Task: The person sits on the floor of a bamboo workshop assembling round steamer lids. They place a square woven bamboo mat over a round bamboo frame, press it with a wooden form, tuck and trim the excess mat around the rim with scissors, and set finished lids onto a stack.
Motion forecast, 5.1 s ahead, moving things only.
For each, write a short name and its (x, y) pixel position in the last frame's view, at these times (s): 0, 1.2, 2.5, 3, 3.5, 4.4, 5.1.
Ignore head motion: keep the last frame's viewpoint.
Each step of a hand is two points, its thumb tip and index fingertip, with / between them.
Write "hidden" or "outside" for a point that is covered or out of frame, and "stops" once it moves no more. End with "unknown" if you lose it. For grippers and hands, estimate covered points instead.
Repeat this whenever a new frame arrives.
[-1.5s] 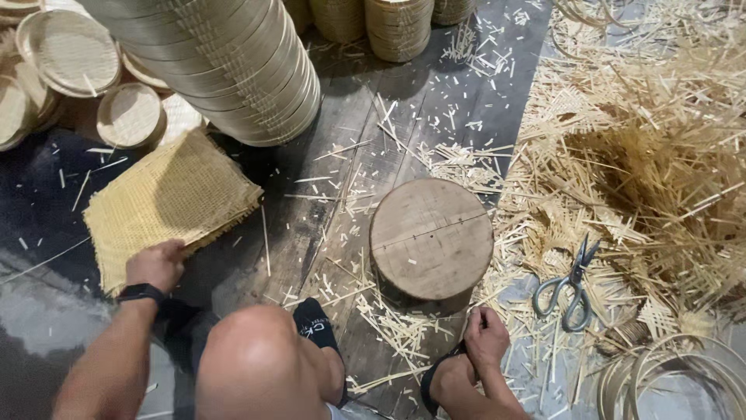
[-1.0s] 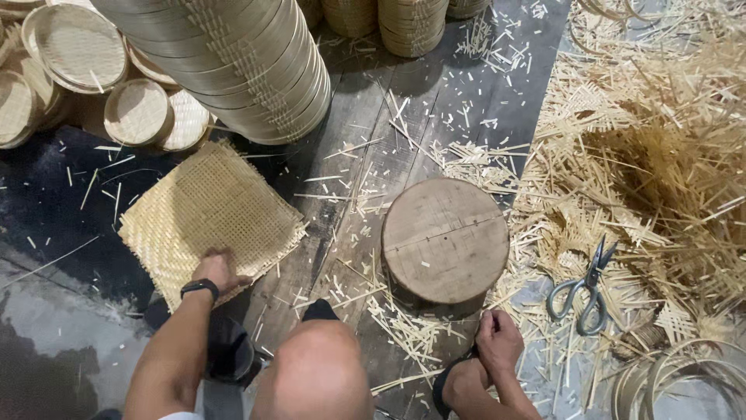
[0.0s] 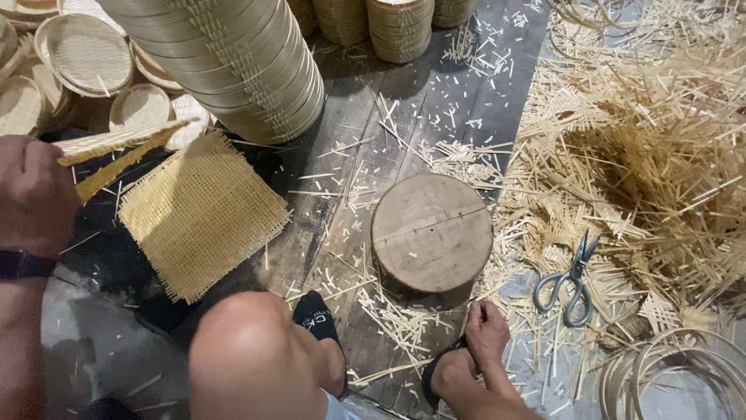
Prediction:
square woven bamboo mat: (114, 141) (438, 248) (473, 235) (425, 234) (473, 248) (412, 230) (430, 228)
square woven bamboo mat: (119, 167) (210, 242) stops
bamboo hoop: hidden hidden hidden hidden hidden outside (475, 209)
left hand: (54, 178)/(61, 179) (381, 242)/(376, 236) (432, 283)/(433, 274) (360, 232)/(353, 225) (436, 293)/(439, 295) (402, 303)/(408, 248) (376, 161)/(393, 174)
right hand: (474, 304)/(476, 307) (488, 270)/(495, 262) (432, 271)/(444, 248) (419, 272)/(429, 242) (425, 275)/(436, 247) (625, 407)/(636, 411) (589, 287)/(619, 245)

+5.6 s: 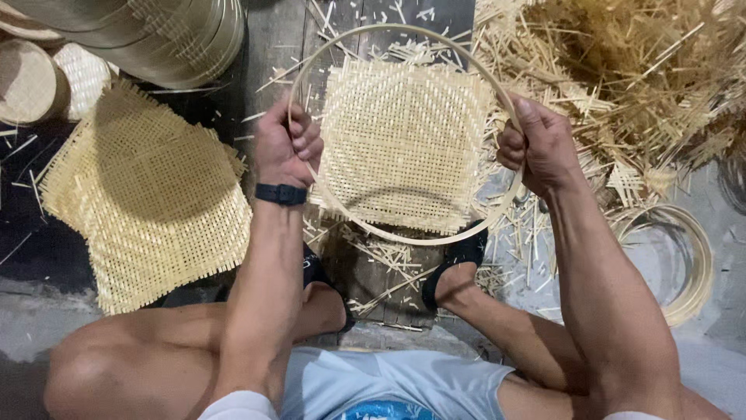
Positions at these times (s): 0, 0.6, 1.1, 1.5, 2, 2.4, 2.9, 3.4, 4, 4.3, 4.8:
square woven bamboo mat: (402, 146) (402, 146) (402, 146) (402, 146) (402, 146) (402, 146) (409, 154) (401, 161) (399, 171) (400, 169) (405, 162)
bamboo hoop: (406, 134) (399, 146) (399, 151) (401, 153) (403, 154) (403, 157) (408, 164) (402, 166) (400, 175) (401, 172) (404, 166)
left hand: (283, 93)/(290, 116) (331, 138)/(323, 126) (331, 149)/(324, 146) (336, 143)/(329, 133) (340, 141)/(333, 137) (345, 121)/(340, 112) (403, 92)/(401, 90) (406, 93)/(402, 92) (405, 95)/(391, 110) (387, 82)/(377, 98) (367, 98)/(357, 114)
right hand: (523, 99)/(497, 99) (466, 157)/(469, 137) (464, 166)/(467, 161) (463, 162)/(470, 158) (461, 160)/(464, 155) (420, 181)/(443, 136) (374, 231)/(382, 181) (411, 125)/(415, 99) (459, 122)/(455, 141) (457, 120)/(450, 144) (358, 225)/(368, 185)

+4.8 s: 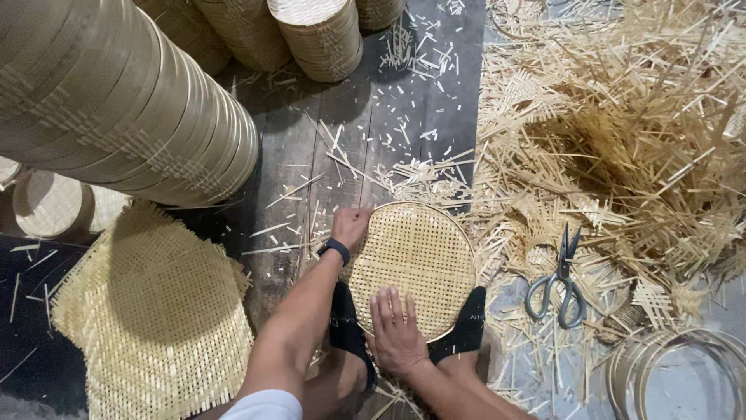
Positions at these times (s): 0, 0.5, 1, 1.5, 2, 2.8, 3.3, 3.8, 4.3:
square woven bamboo mat: (411, 271) (408, 268) (405, 264) (432, 261) (416, 292) (401, 285) (403, 292) (398, 292) (396, 293)
bamboo hoop: (411, 272) (408, 266) (404, 265) (432, 268) (415, 292) (399, 285) (401, 291) (398, 292) (395, 293)
round wooden form: hidden hidden hidden (432, 239) (416, 288) (400, 282) (401, 289) (398, 290) (397, 293)
metal scissors: (561, 278) (561, 278) (561, 278) (561, 278) (561, 278) (537, 340) (486, 294) (475, 287) (482, 282)
woven bamboo offcut strip: hidden hidden hidden hidden hidden hidden hidden (463, 271) (487, 290)
left hand: (374, 202)/(365, 214) (346, 240)/(334, 229) (328, 213)/(337, 228) (300, 210)/(326, 196) (384, 258)/(354, 237) (433, 318)/(437, 269) (428, 331)/(443, 282) (405, 338)/(439, 300) (397, 346)/(428, 318)
right hand: (363, 337)/(373, 296) (416, 297)/(424, 269) (473, 264)/(482, 264) (538, 244)/(517, 247) (525, 284)/(528, 285) (519, 345)/(532, 341) (479, 301)/(503, 293) (480, 295)/(495, 282) (492, 287)/(500, 286)

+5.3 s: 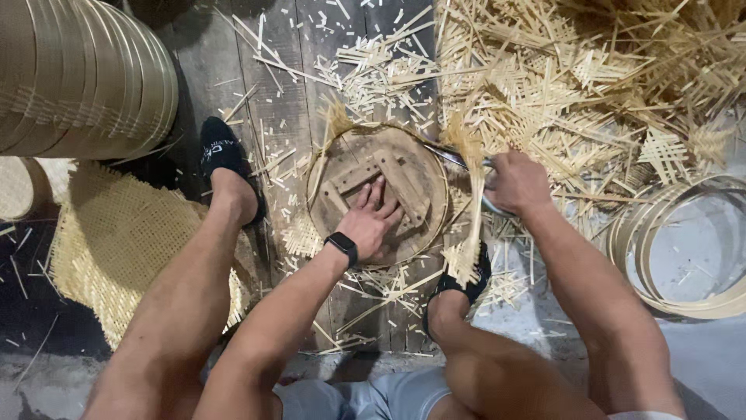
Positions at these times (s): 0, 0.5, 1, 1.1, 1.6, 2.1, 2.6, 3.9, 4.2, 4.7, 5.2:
square woven bamboo mat: (378, 196) (371, 193) (376, 197) (374, 198) (368, 198) (370, 197) (376, 201) (376, 206) (373, 207) (392, 214) (392, 214)
bamboo hoop: (378, 196) (370, 194) (375, 197) (373, 197) (368, 198) (371, 198) (376, 201) (375, 206) (372, 209) (383, 213) (383, 213)
round wooden form: (378, 196) (370, 194) (374, 198) (372, 198) (365, 196) (370, 197) (376, 200) (375, 207) (372, 209) (377, 212) (377, 212)
metal scissors: (472, 170) (476, 170) (449, 165) (447, 166) (461, 177) (460, 176) (462, 173) (449, 165) (466, 162) (471, 154) (509, 228)
woven bamboo offcut strip: (471, 192) (491, 170) (460, 176) (453, 169) (456, 159) (467, 166) (473, 162) (466, 141) (482, 136) (482, 117) hidden
left hand: (383, 252)/(400, 207) (413, 207)/(369, 160) (404, 229)/(399, 172) (399, 234)/(399, 177) (393, 230)/(387, 178) (411, 222)/(383, 183) (401, 245)/(394, 195) (372, 252)/(395, 219) (364, 249)/(393, 230) (354, 277)/(356, 271) (577, 59)/outside
right hand: (479, 178)/(499, 162) (476, 189)/(500, 176) (461, 176)/(475, 165) (467, 182)/(484, 172) (467, 180)/(479, 175) (481, 188)/(491, 177) (460, 180)/(486, 162) (461, 176)/(483, 162) (480, 178)/(493, 179) (476, 166)/(486, 157) (499, 234)/(498, 233)

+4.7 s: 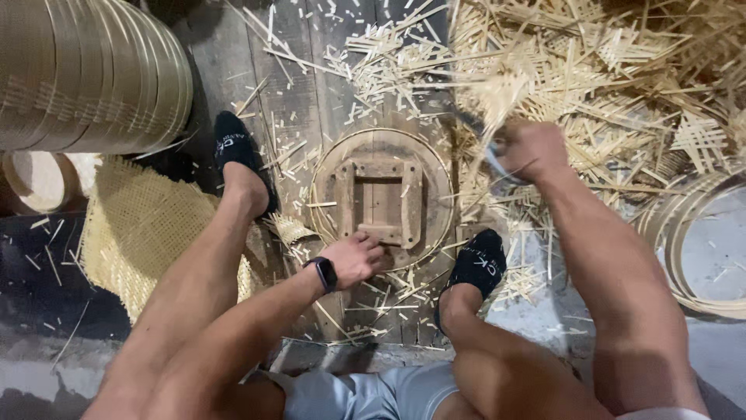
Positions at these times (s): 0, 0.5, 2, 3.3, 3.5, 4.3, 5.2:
square woven bamboo mat: (382, 201) (382, 201) (386, 201) (391, 179) (393, 178) (402, 152) (383, 152)
bamboo hoop: (382, 201) (382, 201) (392, 200) (397, 175) (399, 174) (420, 142) (389, 149)
round wooden form: (382, 201) (382, 201) (388, 201) (392, 177) (395, 175) (421, 177) (368, 229)
metal scissors: (487, 142) (527, 220) (532, 153) stops
left hand: (366, 269)/(369, 263) (602, 33)/outside (427, 128)/(406, 112) (367, 224)/(365, 221) (370, 225)/(362, 226) (398, 196)/(378, 151) (310, 102)/(298, 96)
right hand: (494, 156)/(506, 145) (519, 227)/(518, 226) (459, 183)/(463, 189) (460, 180)/(464, 189) (466, 177)/(471, 183) (456, 133)/(438, 122) (477, 212)/(472, 209)

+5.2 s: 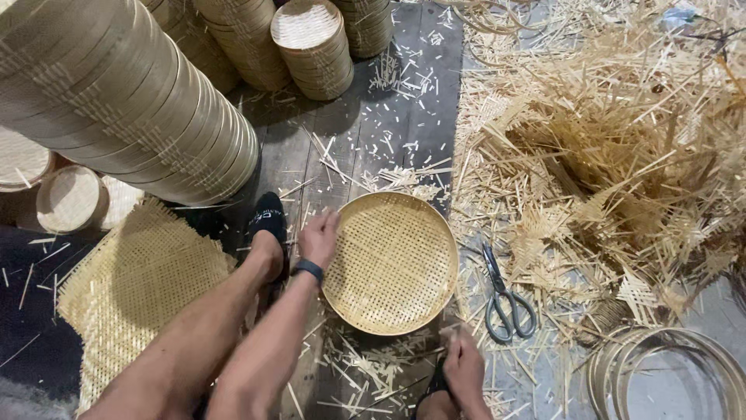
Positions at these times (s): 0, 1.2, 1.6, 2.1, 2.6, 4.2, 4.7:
square woven bamboo mat: (389, 264) (401, 235) (397, 234) (396, 235) hidden hidden hidden
bamboo hoop: (389, 264) (401, 235) (397, 234) (396, 235) hidden hidden hidden
left hand: (339, 214)/(329, 207) (390, 320)/(399, 302) (385, 294)/(383, 296) (389, 316)/(399, 289) (222, 134)/(231, 110) (124, 151)/(87, 95) (207, 360)/(199, 319)
right hand: (453, 334)/(448, 331) (445, 335)/(447, 346) (445, 336)/(450, 350) (445, 336)/(448, 347) (449, 324)/(448, 328) (446, 316)/(443, 318) (442, 310)/(439, 315)

